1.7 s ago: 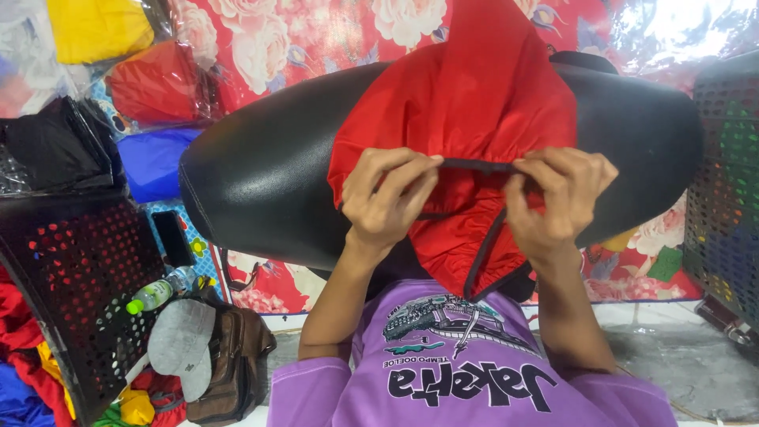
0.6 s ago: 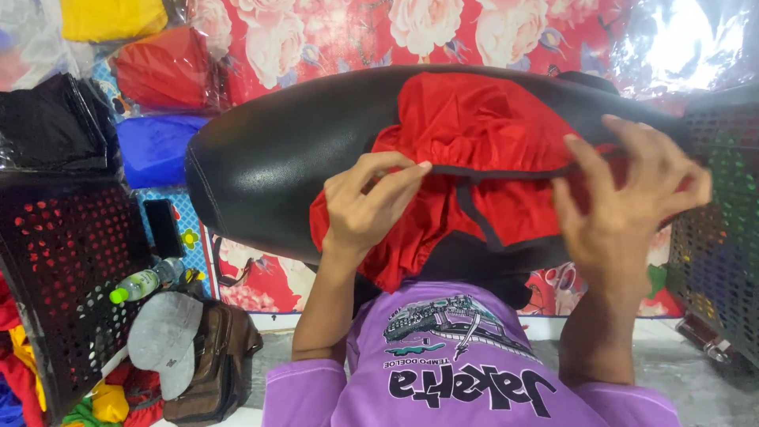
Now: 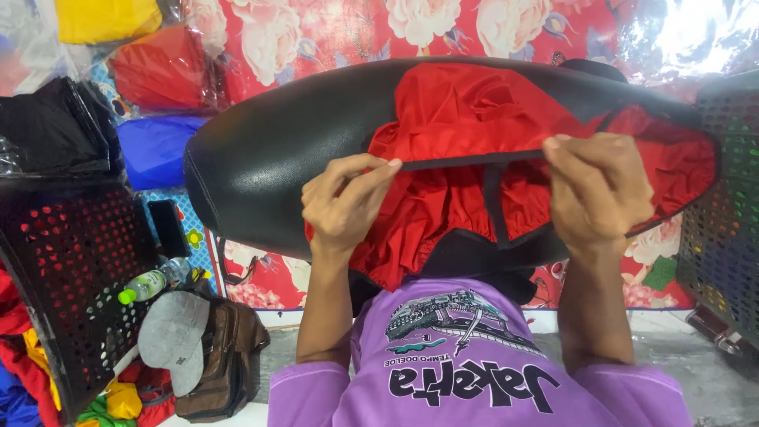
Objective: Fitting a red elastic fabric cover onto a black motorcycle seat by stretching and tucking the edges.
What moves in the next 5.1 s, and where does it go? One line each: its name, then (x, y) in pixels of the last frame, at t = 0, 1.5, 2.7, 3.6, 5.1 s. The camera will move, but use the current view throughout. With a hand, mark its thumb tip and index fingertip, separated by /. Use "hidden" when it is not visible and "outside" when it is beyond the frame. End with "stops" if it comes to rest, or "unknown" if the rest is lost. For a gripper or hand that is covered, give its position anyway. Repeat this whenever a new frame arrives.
red fabric seat cover with black elastic trim: (486, 166) (487, 163) (487, 164) (501, 164) (546, 184)
pink-handled scissors: (560, 273) hidden hidden hidden (577, 266)
left hand: (393, 160)/(393, 164) (384, 146)/(383, 178) (474, 182)/(467, 174) (491, 185)/(491, 170) (492, 171)/(492, 164)
right hand: (545, 141)/(548, 148) (525, 134)/(510, 164) (513, 198)/(532, 167) (496, 184)/(494, 180) (573, 283)/(579, 273)

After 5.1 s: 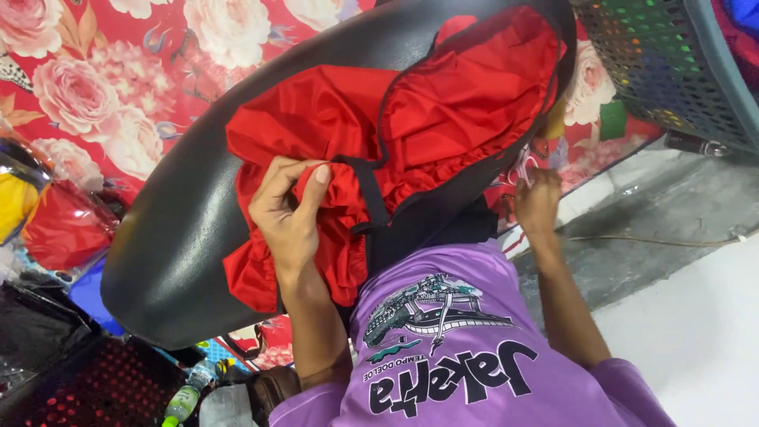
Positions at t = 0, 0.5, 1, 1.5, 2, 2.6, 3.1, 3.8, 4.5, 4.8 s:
red fabric seat cover with black elastic trim: (385, 148) (366, 152) (336, 167) (327, 179) (319, 175) (320, 176) (314, 175) (307, 186) (317, 177) (289, 187)
pink-handled scissors: (523, 166) (529, 174) (619, 199) (484, 149) (480, 143) (484, 142) (604, 83) (519, 203) (462, 224) (462, 224)
left hand: (328, 169)/(325, 162) (326, 172)/(324, 167) (320, 185)/(321, 174) (322, 193)/(323, 181) (323, 196)/(321, 185) (326, 198)/(325, 185) (320, 197)/(315, 182) (293, 230)/(303, 223) (279, 231)/(252, 243) (236, 246)/(213, 267)
right hand: (526, 185)/(527, 172) (536, 187)/(531, 187) (610, 226)/(609, 206) (549, 186)/(514, 152) (542, 172)/(507, 148) (548, 165)/(512, 143) (598, 144)/(587, 119) (510, 211)/(523, 209) (415, 172)/(415, 152) (323, 175)/(312, 179)

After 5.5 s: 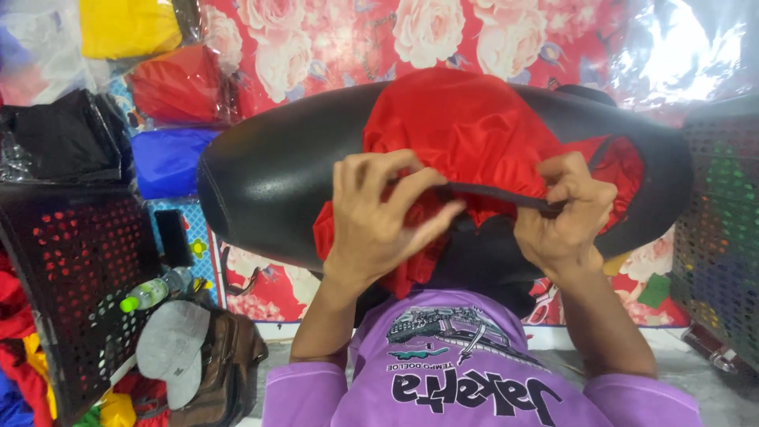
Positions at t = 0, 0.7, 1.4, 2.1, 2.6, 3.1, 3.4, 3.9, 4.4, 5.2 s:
left hand: (447, 197)/(432, 179) (414, 173)/(412, 183) (395, 170)/(394, 185) (425, 174)/(421, 178) (435, 182)/(434, 180) (403, 172)/(410, 171) (477, 195)/(460, 162) (443, 146)/(458, 161) (469, 169)/(469, 161) (439, 155)/(449, 170)
right hand: (529, 179)/(550, 204) (562, 176)/(567, 171) (612, 166)/(600, 170) (540, 181)/(538, 186) (545, 180)/(542, 177) (547, 172)/(556, 184) (532, 175)/(549, 190) (510, 172)/(511, 174) (519, 177)/(539, 165) (543, 161)/(548, 170)

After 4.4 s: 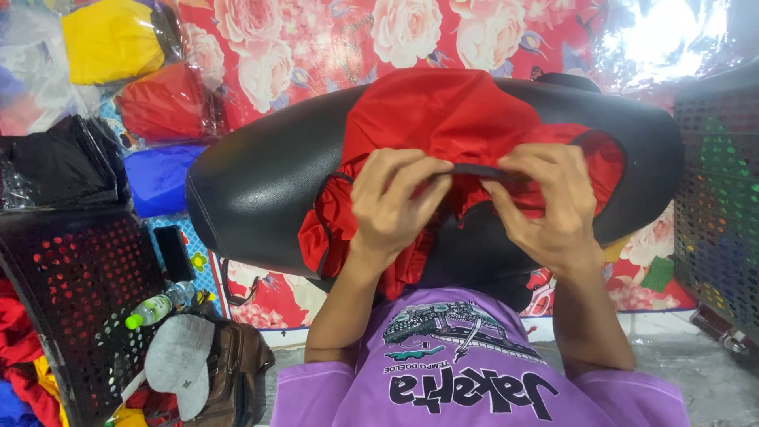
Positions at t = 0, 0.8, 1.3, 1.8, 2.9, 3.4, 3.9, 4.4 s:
red fabric seat cover with black elastic trim: (451, 154) (450, 160) (443, 160) (460, 166) (448, 168) (437, 163) (452, 162) (446, 163)
left hand: (446, 170)/(443, 163) (414, 158)/(424, 173) (422, 169)/(417, 178) (398, 169)/(394, 178) (407, 160)/(413, 171) (462, 206)/(456, 188) (435, 192)/(438, 196) (404, 171)/(402, 151)
right hand: (499, 174)/(516, 162) (521, 156)/(527, 165) (562, 156)/(562, 158) (642, 163)/(641, 184) (583, 167)/(571, 172) (509, 218)/(521, 186) (562, 197)/(579, 217) (571, 162)/(575, 161)

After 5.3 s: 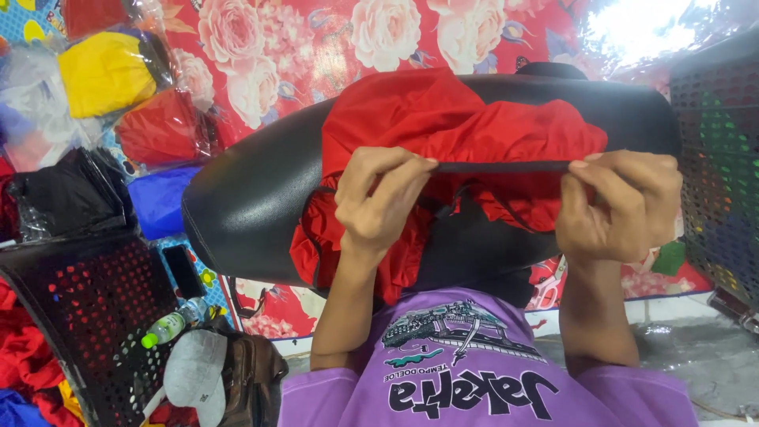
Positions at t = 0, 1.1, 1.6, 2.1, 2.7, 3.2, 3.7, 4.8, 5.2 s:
red fabric seat cover with black elastic trim: (439, 160) (428, 156) (424, 162) (424, 149) (413, 153) (410, 157) (402, 161) (399, 156) (415, 157)
left hand: (431, 156)/(426, 162) (449, 166)/(444, 148) (414, 143)/(415, 150) (459, 185)/(447, 162) (465, 170)/(461, 181) (361, 175)/(351, 184) (312, 165)/(305, 176) (398, 191)/(394, 176) (377, 196)/(369, 162)
right hand: (579, 158)/(575, 167) (532, 185)/(529, 158) (588, 153)/(586, 157) (513, 187)/(534, 167) (510, 182)/(528, 214) (519, 162)/(516, 173) (568, 117)/(564, 124) (492, 195)/(494, 179) (513, 157)/(525, 173)

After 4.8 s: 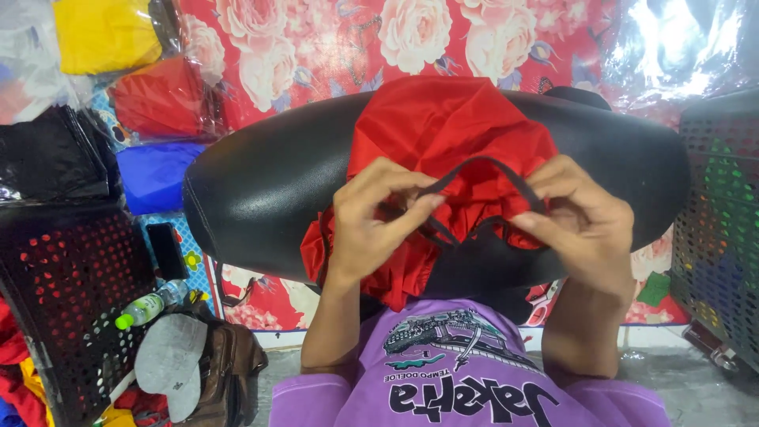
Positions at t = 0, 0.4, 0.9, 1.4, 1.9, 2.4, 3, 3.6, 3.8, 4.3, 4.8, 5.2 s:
red fabric seat cover with black elastic trim: (439, 166) (455, 169) (452, 172) (451, 169) (444, 168) (446, 168) (443, 167) (445, 165) (446, 164) (444, 164) (537, 172) (485, 164)
left hand: (435, 202)/(435, 186) (413, 204)/(417, 170) (432, 179)/(434, 193) (386, 176)/(382, 186) (400, 184)/(398, 178) (407, 184)/(408, 197) (392, 187)/(403, 185) (396, 161)/(431, 178) (414, 171)/(435, 175) (428, 178)/(429, 190) (380, 192)/(370, 201) (395, 192)/(388, 194)
right hand: (524, 216)/(531, 201) (554, 183)/(571, 201) (519, 171)/(514, 196) (576, 175)/(579, 175) (570, 174)/(576, 170) (539, 201)/(535, 195) (544, 199)/(553, 201) (528, 188)/(517, 207) (523, 190)/(514, 210) (524, 185)/(515, 197) (685, 207)/(697, 212) (477, 199)/(496, 175)

